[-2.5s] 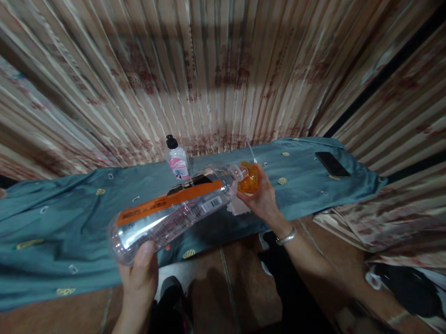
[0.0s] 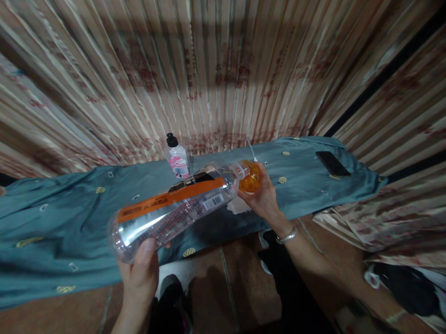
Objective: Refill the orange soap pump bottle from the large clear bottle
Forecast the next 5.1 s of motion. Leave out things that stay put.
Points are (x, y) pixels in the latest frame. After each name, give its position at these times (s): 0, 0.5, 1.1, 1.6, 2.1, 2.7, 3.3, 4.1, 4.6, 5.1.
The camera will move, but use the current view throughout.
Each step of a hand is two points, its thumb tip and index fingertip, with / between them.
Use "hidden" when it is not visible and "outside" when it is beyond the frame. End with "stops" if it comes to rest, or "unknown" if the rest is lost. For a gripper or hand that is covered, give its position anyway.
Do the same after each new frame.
left hand: (161, 230)/(152, 214) (162, 229)/(151, 211) (160, 233)/(153, 217) (158, 232)/(158, 231) (158, 232)/(156, 230) (159, 232)/(157, 222) (159, 232)/(157, 221) (159, 232)/(158, 221) (159, 232)/(154, 218) (160, 230)/(157, 223)

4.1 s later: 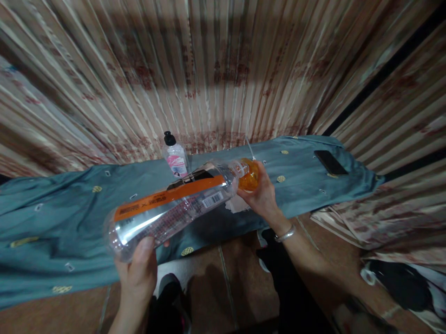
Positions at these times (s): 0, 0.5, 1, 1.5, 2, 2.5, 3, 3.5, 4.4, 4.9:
left hand: (157, 230)/(156, 220) (156, 230)/(152, 217) (157, 229)/(155, 222) (158, 230)/(157, 227) (155, 231)/(155, 229) (157, 229)/(153, 217) (159, 229)/(152, 211) stops

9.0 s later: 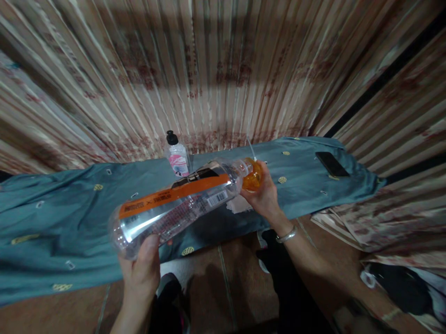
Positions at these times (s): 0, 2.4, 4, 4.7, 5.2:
left hand: (167, 224)/(152, 196) (162, 227)/(153, 206) stops

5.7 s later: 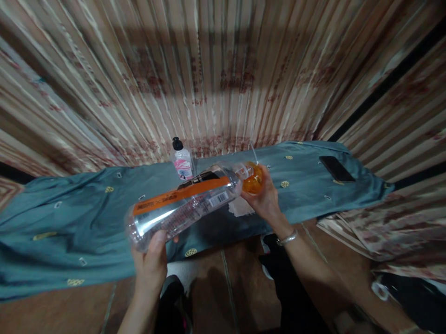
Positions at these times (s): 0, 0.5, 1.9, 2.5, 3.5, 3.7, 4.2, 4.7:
large clear bottle with orange and silver label: (188, 205) (198, 195) (188, 195) (181, 193) (183, 197) (186, 197) (187, 198) (183, 203)
left hand: (167, 223)/(156, 205) (176, 214)/(163, 194) (164, 208)/(154, 195) (156, 203)/(153, 198) (158, 212)/(146, 194) (167, 217)/(141, 191) (170, 221)/(146, 195) (168, 225)/(137, 197)
right hand: (237, 189)/(257, 164) (238, 186)/(259, 162) (237, 186)/(251, 161) (237, 187)/(247, 162) (239, 189)/(251, 163) stops

